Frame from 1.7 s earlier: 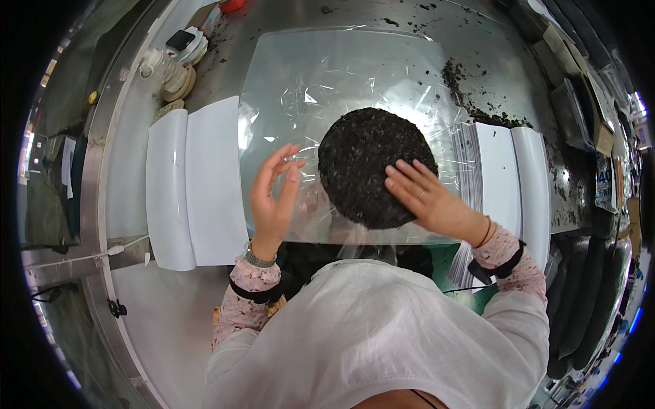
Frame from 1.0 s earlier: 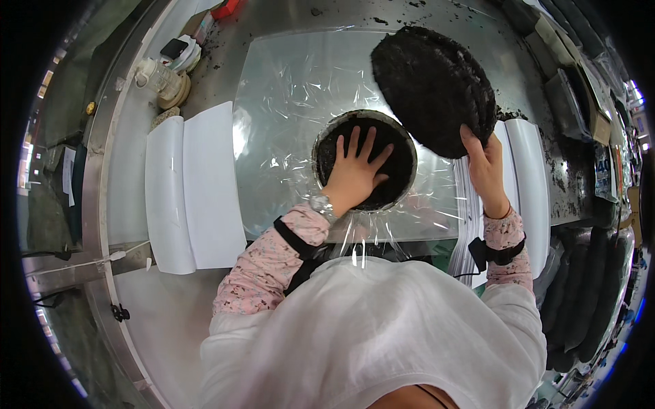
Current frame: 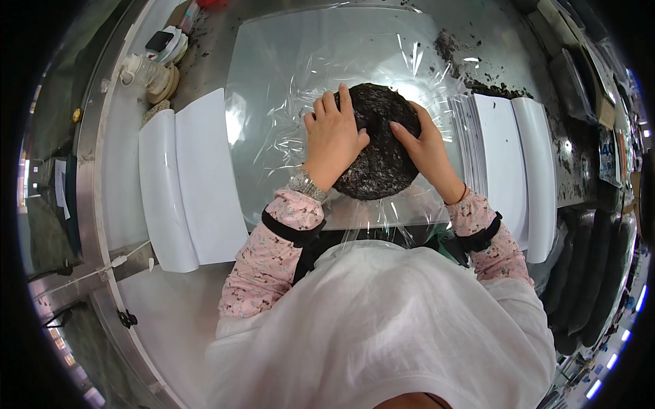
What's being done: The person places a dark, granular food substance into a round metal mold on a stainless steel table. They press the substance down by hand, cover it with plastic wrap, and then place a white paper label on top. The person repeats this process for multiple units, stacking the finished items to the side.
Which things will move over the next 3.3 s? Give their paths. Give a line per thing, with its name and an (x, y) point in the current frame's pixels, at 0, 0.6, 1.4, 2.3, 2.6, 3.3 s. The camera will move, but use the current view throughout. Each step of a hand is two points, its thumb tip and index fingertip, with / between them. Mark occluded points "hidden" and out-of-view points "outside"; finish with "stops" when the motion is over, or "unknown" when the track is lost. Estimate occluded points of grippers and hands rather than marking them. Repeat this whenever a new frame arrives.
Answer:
left hand: (361, 130)/(341, 85) (379, 158)/(373, 150) (358, 153)/(352, 146) (313, 160)/(314, 155) (224, 161)/(232, 160) (265, 162)/(274, 162)
right hand: (393, 124)/(405, 102) (395, 123)/(407, 101) (373, 145)/(372, 135) (351, 169)/(338, 133) stops

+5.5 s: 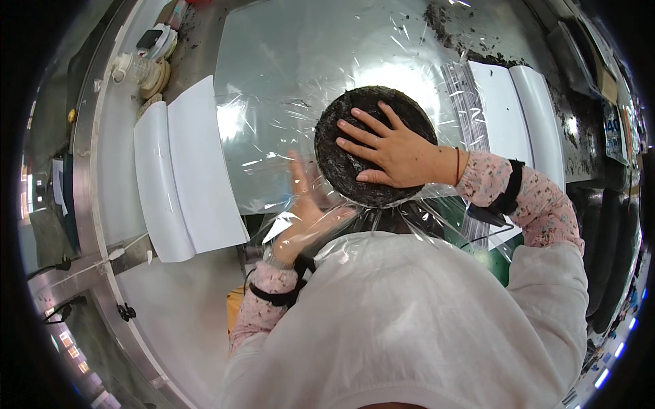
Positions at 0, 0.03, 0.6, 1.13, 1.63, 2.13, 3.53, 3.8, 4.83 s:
clear plastic wrap sheet: (374, 148) (373, 148) (391, 140) (387, 127) (377, 132) (376, 137) stops
left hand: (353, 207)/(311, 154) (359, 203)/(314, 146) (362, 165)/(358, 149) (391, 177)/(379, 112) (391, 167)/(367, 116) (368, 139)/(354, 106) (395, 174)/(399, 140) stops
right hand: (359, 177)/(341, 141) (359, 178)/(341, 143) (499, 256)/(491, 242) (374, 160)/(375, 133) (432, 113)/(414, 83) (415, 117)/(390, 106) (559, 157)/(569, 158) (522, 135)/(527, 125) (605, 132)/(603, 130)

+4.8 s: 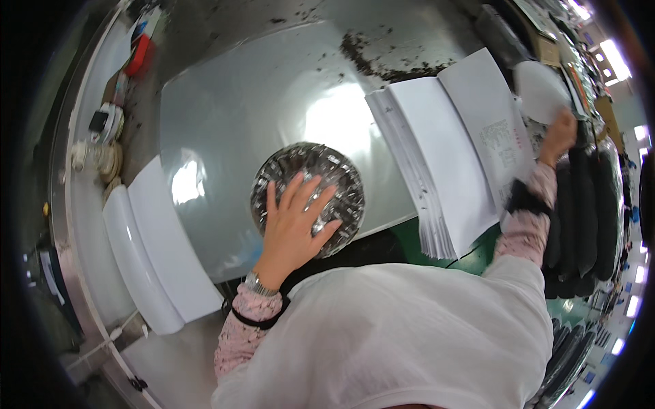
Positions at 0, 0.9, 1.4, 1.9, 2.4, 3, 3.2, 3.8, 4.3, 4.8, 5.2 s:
round dark seaweed cake: (308, 199) (309, 200) (305, 201) (307, 199) (310, 196) (316, 202) (332, 206) (333, 191) (326, 191) (329, 200) (327, 201)
clear plastic wrap sheet: (308, 195) (309, 200) (305, 201) (307, 199) (310, 196) (316, 202) (332, 206) (333, 191) (326, 191) (329, 200) (327, 201)
round metal ring mold: (308, 200) (308, 200) (308, 200) (310, 200) (321, 195) (321, 200) (328, 209) (223, 236) (219, 228) stops
round white text label: (541, 92) (318, 201) (310, 201) (309, 200) (310, 200) (314, 204) (330, 205) (333, 190) hidden hidden hidden
left hand: (335, 223)/(332, 190) (336, 229)/(324, 186) (294, 251)/(294, 222) (284, 222)/(286, 205) (257, 170)/(267, 162) (274, 169)/(277, 162) (298, 178)/(297, 164) (163, 241)/(159, 229) (138, 275)/(130, 284) (171, 271)/(172, 270) (172, 297)/(159, 296)
right hand: (552, 106)/(550, 104) (354, 238)/(334, 207) (301, 203)/(293, 161) (292, 228)/(276, 182) (285, 270)/(275, 201) (296, 235)/(281, 191) (306, 234)/(296, 188) (390, 164)/(381, 150) (369, 240)/(344, 214) (356, 254)/(332, 221) (356, 252)/(333, 220)

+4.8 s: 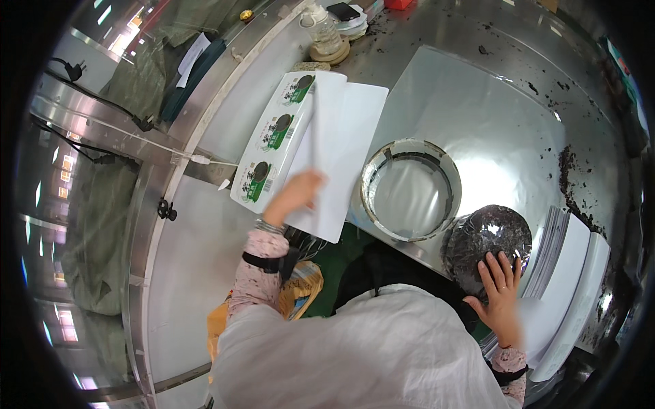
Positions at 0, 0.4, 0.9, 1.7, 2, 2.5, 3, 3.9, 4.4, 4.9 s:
round dark seaweed cake: (490, 248) (488, 248) (488, 250) (489, 253) (498, 256) (493, 253) (491, 253) (559, 119) hidden hidden
clear plastic wrap sheet: (490, 248) (488, 248) (488, 250) (489, 253) (498, 256) (493, 253) (491, 253) (559, 119) hidden hidden
round green printed label: (257, 181) (258, 181) (259, 182) (211, 217) (510, 258) (504, 253) (500, 253) (564, 116) hidden hidden
left hand: (312, 173)/(308, 172) (282, 189)/(273, 177) (282, 191)/(277, 186) (212, 227)/(213, 219) (457, 281)/(477, 261) (467, 284)/(487, 266) (492, 272)/(505, 245) (468, 271)/(483, 263) (444, 262)/(462, 244) (440, 262)/(459, 243)

